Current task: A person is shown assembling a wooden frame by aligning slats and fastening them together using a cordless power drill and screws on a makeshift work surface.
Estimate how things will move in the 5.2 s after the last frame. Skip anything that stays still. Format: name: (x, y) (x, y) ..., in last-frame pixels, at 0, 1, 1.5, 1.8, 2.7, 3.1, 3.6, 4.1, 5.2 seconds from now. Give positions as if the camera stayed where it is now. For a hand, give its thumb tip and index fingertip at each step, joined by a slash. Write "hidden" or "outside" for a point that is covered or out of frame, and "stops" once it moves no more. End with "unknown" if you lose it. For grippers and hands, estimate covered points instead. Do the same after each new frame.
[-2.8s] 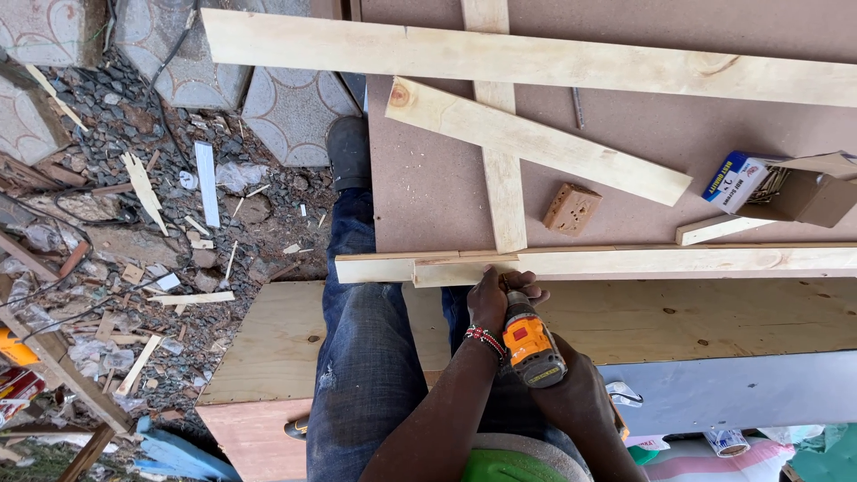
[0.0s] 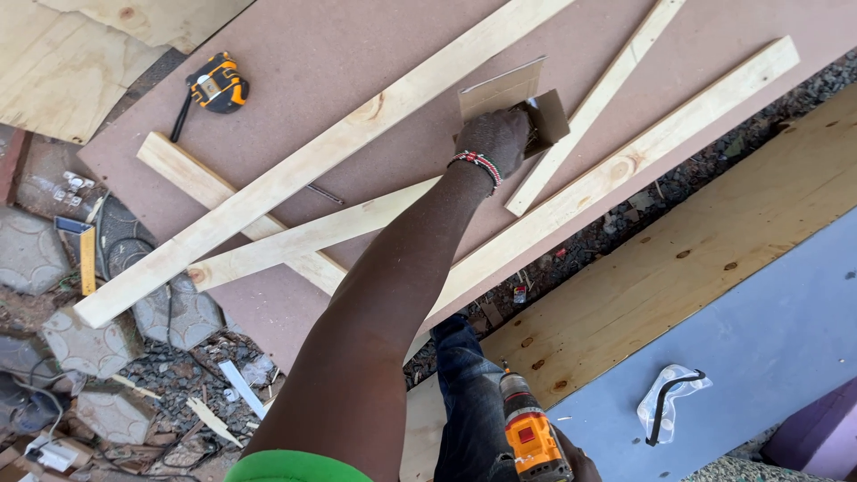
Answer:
orange cordless drill: (533, 439) (448, 452) (391, 461) (371, 453) (369, 454) (367, 453) (363, 453) (361, 449) (348, 445)
long wooden slat with short joining block: (589, 187) (589, 187) (589, 187) (589, 187) (589, 187) (589, 187) (589, 187) (589, 187) (458, 296)
left hand: (515, 143)/(513, 131) (314, 371)/(333, 363) (334, 377)/(350, 374) (345, 379)/(354, 368) (354, 373)/(367, 361) (360, 373)/(372, 358) (356, 374)/(365, 361) (357, 374)/(366, 360) (304, 400)/(291, 364)

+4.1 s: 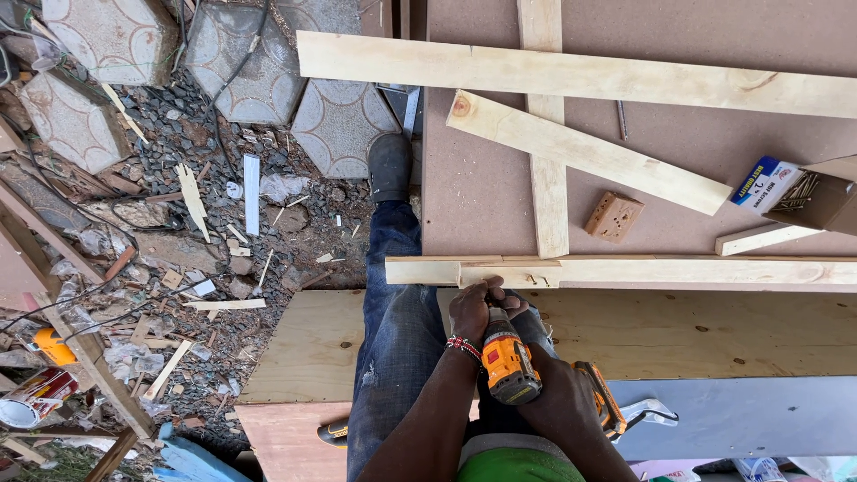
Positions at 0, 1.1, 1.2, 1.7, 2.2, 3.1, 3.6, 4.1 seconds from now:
long wooden slat with short joining block: (619, 270) (602, 272) (606, 274) (605, 271) stops
left hand: (487, 285)/(502, 279) (456, 286)/(467, 249) (460, 287)/(471, 248) (461, 287)/(478, 254) (468, 286)/(483, 257) (473, 279)/(485, 257) stops

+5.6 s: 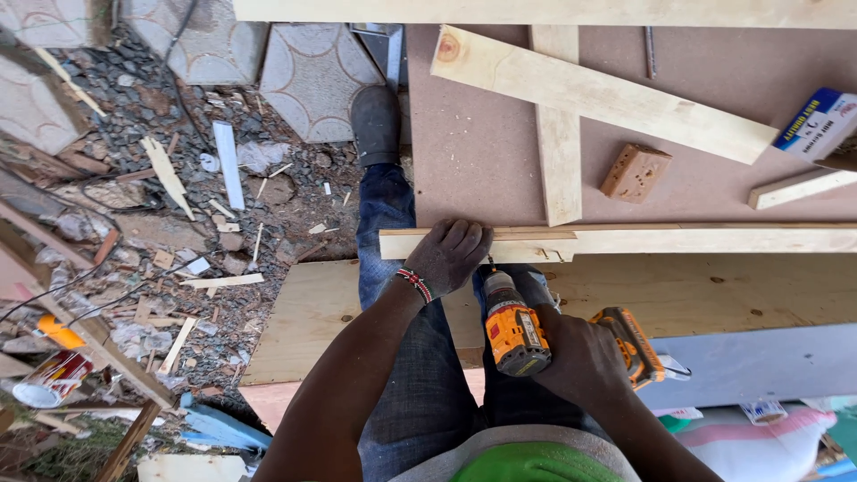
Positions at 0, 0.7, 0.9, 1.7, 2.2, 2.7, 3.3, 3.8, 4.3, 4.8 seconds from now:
orange cordless drill: (516, 335) (512, 352) (511, 356) (523, 363) (512, 362) (509, 363) (505, 358) (501, 355) (502, 365) (551, 419)
long wooden slat with short joining block: (620, 240) (613, 249) (612, 251) (610, 251) (602, 255) (605, 261) (605, 258) (606, 258) (618, 261) (628, 262)
screw: (490, 258) (483, 279) (482, 285) (486, 298) (484, 295) (480, 296) (479, 294) (478, 291) (485, 300) (485, 296)
left hand: (477, 247)/(491, 228) (475, 290)/(478, 251) (479, 292)/(470, 255) (485, 312)/(452, 282) (481, 303)/(463, 280) (480, 303)/(460, 280) (479, 303)/(464, 278) (478, 301)/(464, 277) (485, 306)/(468, 276) (482, 307)/(471, 275)
right hand: (520, 352)/(533, 325) (529, 367)/(534, 342) (534, 368)/(539, 350) (540, 376)/(545, 356) (515, 382)/(532, 364) (509, 377)/(528, 360) (505, 371)/(536, 351) (515, 368)/(536, 349) (529, 378)/(521, 332) (576, 421)/(560, 366)

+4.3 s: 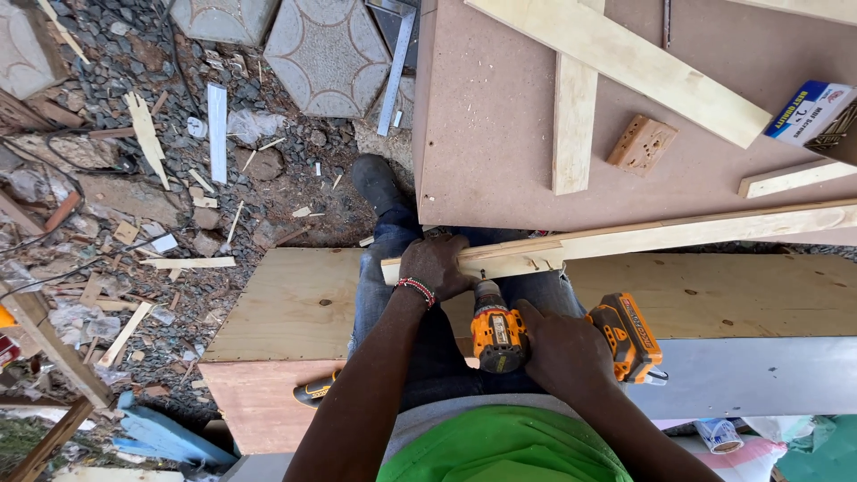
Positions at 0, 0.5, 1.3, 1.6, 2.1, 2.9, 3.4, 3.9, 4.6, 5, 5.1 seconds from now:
orange cordless drill: (498, 335) (549, 388) (580, 340) (581, 336) (585, 334) (578, 325) (577, 321) (571, 318) (567, 317) (562, 319) (567, 331)
left hand: (480, 282)/(464, 252) (477, 283)/(467, 251) (524, 280)/(511, 242) (519, 276)/(520, 237) (518, 269)/(516, 246) (515, 265)/(514, 244) (519, 259)/(514, 245) (518, 257)/(511, 246) (516, 255)/(512, 244) (516, 267)/(509, 244) (521, 278)/(509, 240)
right hand: (526, 348)/(519, 302) (575, 390)/(559, 335) (592, 354)/(581, 310) (591, 351)/(581, 311) (588, 349)/(587, 324) (581, 343)/(577, 313) (576, 337)/(581, 304) (577, 334)/(586, 317) (561, 323)/(585, 317) (572, 337)/(580, 310) (583, 344)/(577, 315)

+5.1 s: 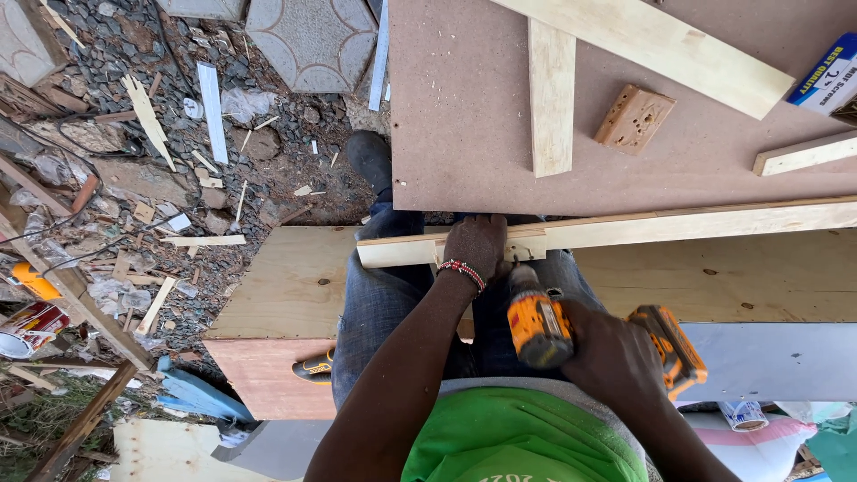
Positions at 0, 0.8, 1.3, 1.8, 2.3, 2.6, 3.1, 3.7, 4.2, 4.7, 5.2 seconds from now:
orange cordless drill: (538, 328) (564, 339) (564, 339) (567, 334) (551, 334) (553, 325) (552, 330) (555, 326) (552, 325) (551, 318) (550, 327)
long wooden slat with short joining block: (607, 232) (613, 232) (616, 232) (613, 232) (616, 234) (618, 231) (614, 233) (618, 235) (614, 236) (617, 233) (623, 237)
left hand: (506, 265)/(494, 226) (508, 269)/(495, 235) (508, 270)/(497, 235) (506, 268)/(497, 234) (504, 267)/(495, 238) (501, 264)/(494, 237) (497, 259)/(493, 236) (495, 261)/(493, 241) (495, 259)/(493, 244) (499, 242)/(493, 240) (500, 267)/(496, 244)
right hand: (553, 342)/(552, 311) (568, 352)/(567, 319) (562, 356)/(569, 325) (565, 353)/(570, 321) (554, 353)/(564, 334) (554, 350)/(561, 315) (554, 348)/(561, 320) (559, 345)/(562, 315) (552, 341)/(566, 325) (557, 340)/(571, 323) (565, 346)/(566, 312)

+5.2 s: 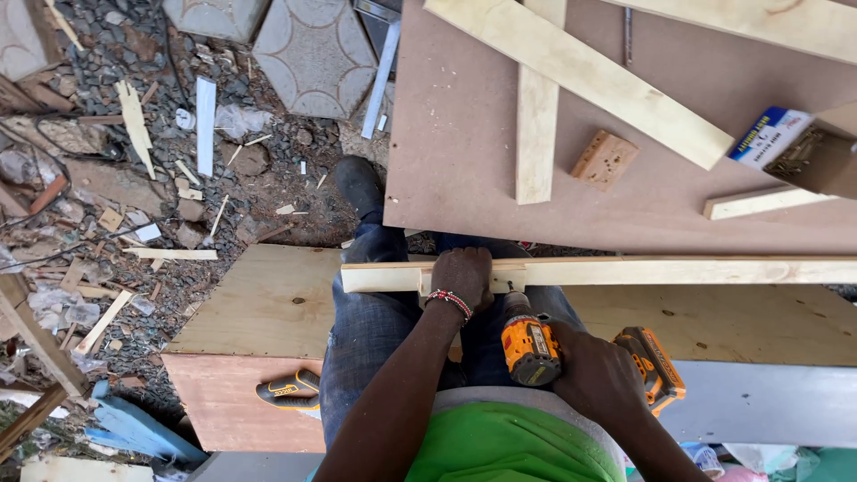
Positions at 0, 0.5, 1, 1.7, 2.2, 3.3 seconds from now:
orange cordless drill: (530, 348) (639, 276) (740, 82) (730, 93) (748, 112) (516, 393)
long wooden slat with short joining block: (597, 270) (580, 273) (577, 273) (568, 275) (567, 276) (578, 302)
left hand: (483, 292)/(480, 270) (456, 286)/(463, 266) (448, 287)/(462, 260) (449, 289)/(451, 265) (459, 292)/(455, 267) (471, 337)/(458, 306)
right hand: (544, 367)/(545, 335) (629, 321)/(645, 287) (705, 122)/(744, 89) (709, 24)/(737, 50) (719, 141)/(729, 141) (520, 416)/(523, 375)

